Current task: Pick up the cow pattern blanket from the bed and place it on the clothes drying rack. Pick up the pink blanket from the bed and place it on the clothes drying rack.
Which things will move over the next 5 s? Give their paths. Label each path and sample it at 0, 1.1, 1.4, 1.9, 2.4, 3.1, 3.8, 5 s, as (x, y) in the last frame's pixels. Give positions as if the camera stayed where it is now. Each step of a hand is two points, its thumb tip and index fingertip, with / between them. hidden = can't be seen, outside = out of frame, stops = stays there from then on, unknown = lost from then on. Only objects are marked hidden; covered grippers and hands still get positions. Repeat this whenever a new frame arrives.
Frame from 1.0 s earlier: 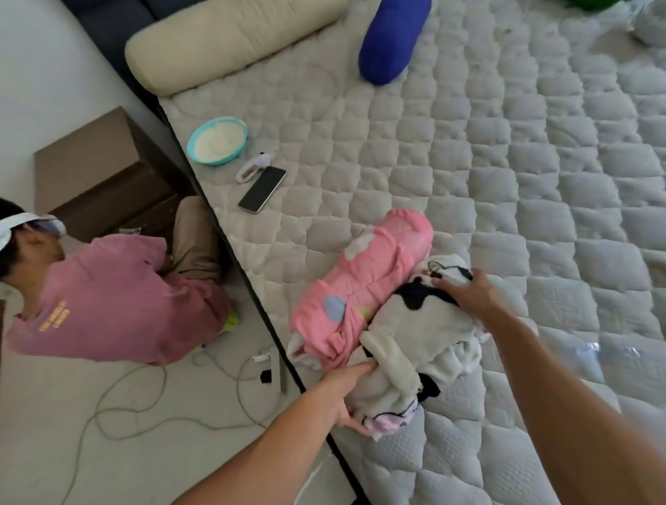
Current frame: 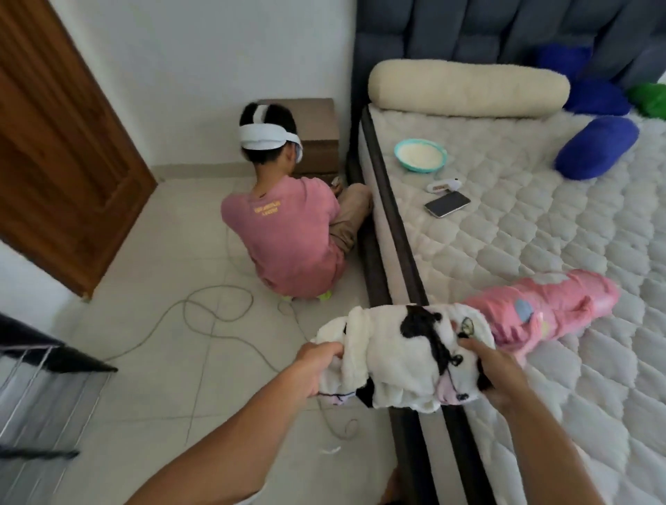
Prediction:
cow pattern blanket: (401, 356) outside outside outside outside outside stops
left hand: (349, 353)/(342, 356) outside outside outside outside (164, 280)/(159, 285) (420, 332)/(415, 336) (520, 303)/(479, 314)
right hand: (457, 340)/(459, 341) outside outside outside outside (236, 274)/(231, 273) (494, 382)/(490, 379) (592, 279)/(594, 304)

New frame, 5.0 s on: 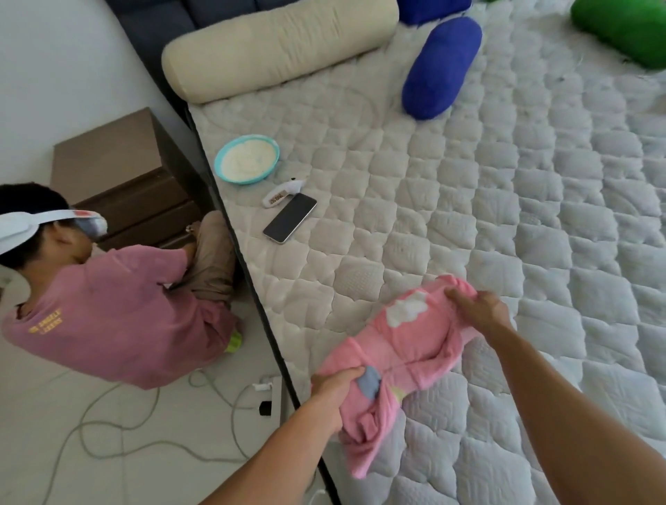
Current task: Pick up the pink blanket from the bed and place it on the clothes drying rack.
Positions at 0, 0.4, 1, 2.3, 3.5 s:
pink rolled blanket: (401, 359) (361, 386) outside outside outside
right hand: (448, 286)/(464, 307) (438, 352)/(450, 377) outside outside outside

